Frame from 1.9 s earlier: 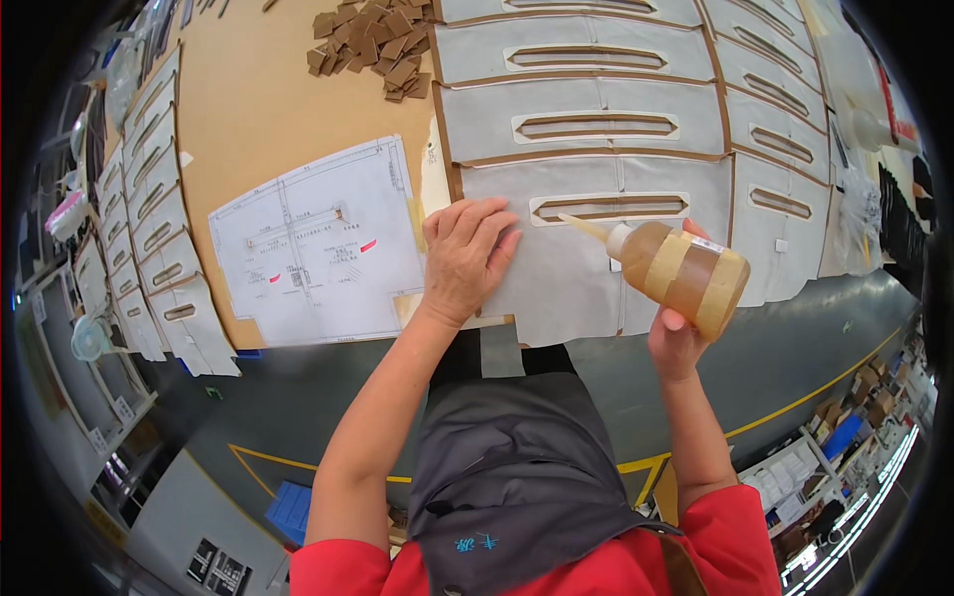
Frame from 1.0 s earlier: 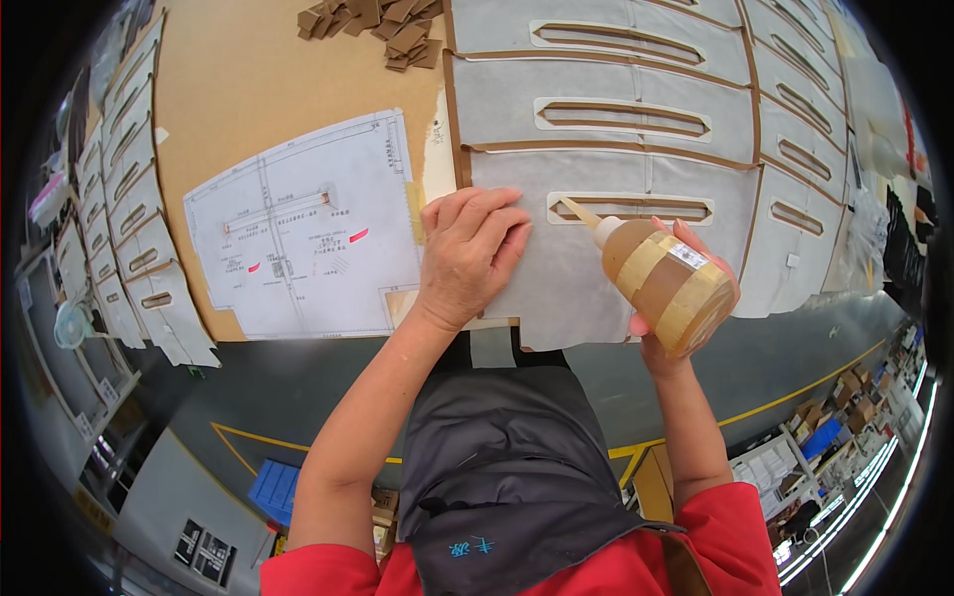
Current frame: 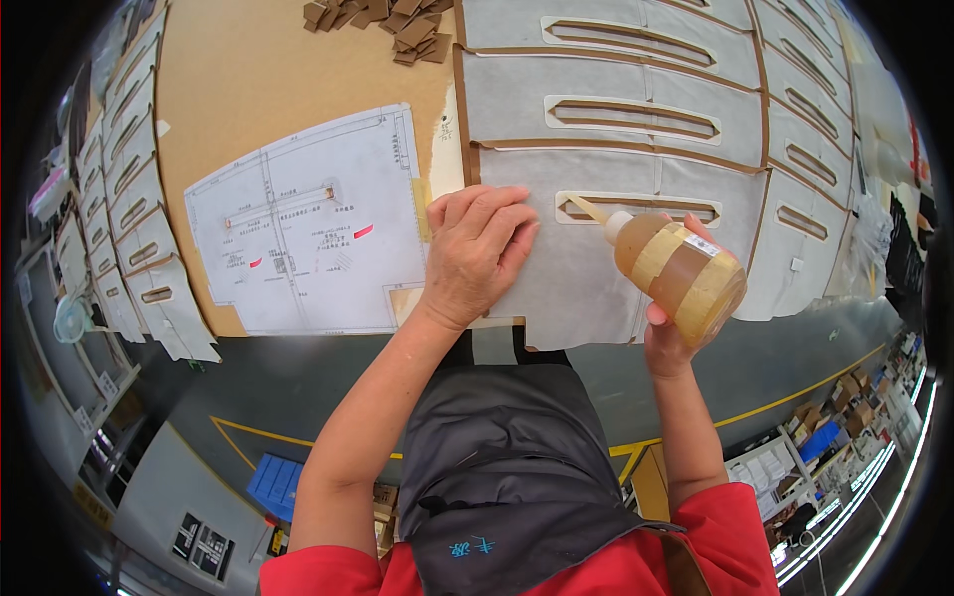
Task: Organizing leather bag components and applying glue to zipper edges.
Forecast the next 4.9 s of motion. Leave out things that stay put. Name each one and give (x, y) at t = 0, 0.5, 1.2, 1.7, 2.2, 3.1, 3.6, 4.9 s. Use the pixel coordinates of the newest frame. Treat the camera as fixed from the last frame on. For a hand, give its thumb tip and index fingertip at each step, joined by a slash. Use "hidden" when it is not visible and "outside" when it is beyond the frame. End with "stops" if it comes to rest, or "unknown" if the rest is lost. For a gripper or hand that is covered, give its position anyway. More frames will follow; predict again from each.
amber glue squeeze bottle with tape bands: (675, 273) (673, 272) (669, 298) (674, 294) (666, 275) (831, 326) (779, 294) (773, 294)
left hand: (527, 228)/(528, 218) (526, 227)/(526, 219) (527, 227)/(527, 219) (527, 228)/(526, 220) (527, 227)/(527, 219) (513, 224)/(515, 214) (497, 223)/(503, 209) (497, 222)/(501, 209)
right hand: (640, 319)/(719, 241) (651, 317)/(714, 241) (637, 355)/(707, 259) (633, 346)/(715, 262) (633, 328)/(711, 243) (846, 365)/(834, 294) (771, 317)/(803, 288) (768, 319)/(796, 284)

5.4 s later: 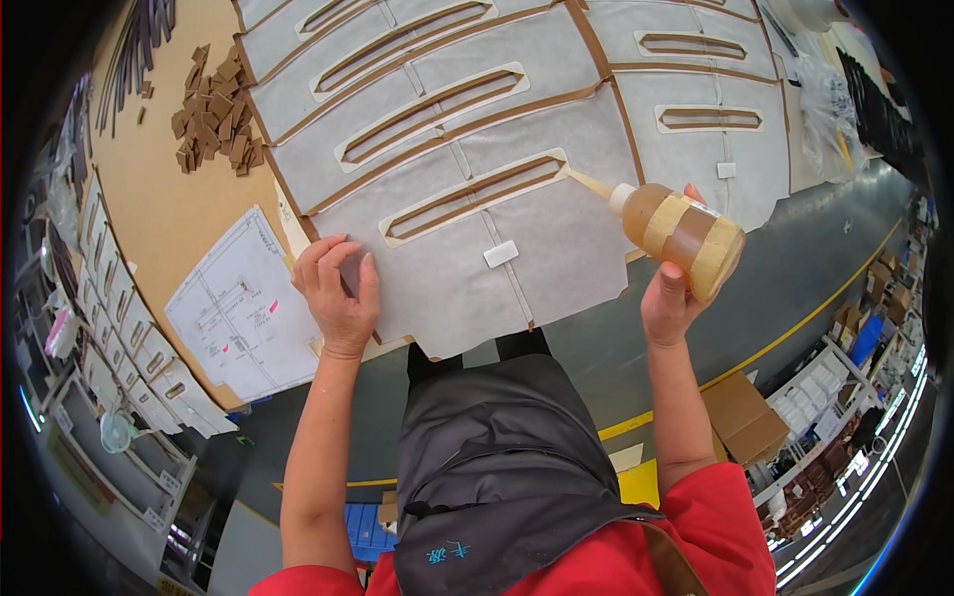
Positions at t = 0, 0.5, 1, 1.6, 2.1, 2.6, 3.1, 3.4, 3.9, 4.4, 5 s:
amber glue squeeze bottle with tape bands: (680, 234) (675, 220) (765, 214) (638, 102) (634, 102) (656, 121) (645, 126) (653, 124) (680, 112) (454, 118) (439, 136)
left hand: (363, 261)/(355, 246) (370, 259)/(357, 244) (353, 249)/(336, 235) (325, 221)/(313, 208) unknown
right hand: (671, 268)/(720, 214) (664, 248)/(718, 202) (804, 257)/(768, 191) (620, 131)/(682, 83) (617, 131)/(680, 81) (649, 141)/(697, 100) (640, 151)/(687, 106) (645, 147)/(693, 104) (742, 125)/(690, 90) (448, 170)/(495, 50) (417, 199)/(477, 78)

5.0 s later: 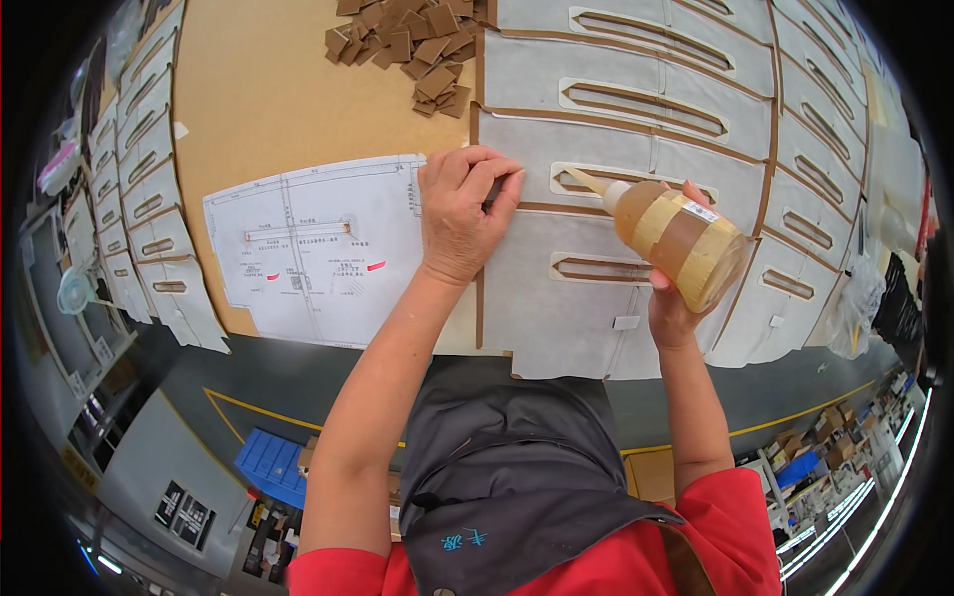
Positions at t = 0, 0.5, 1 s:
right hand: (642, 278)/(718, 211) (663, 260)/(716, 203) (641, 290)/(710, 221)

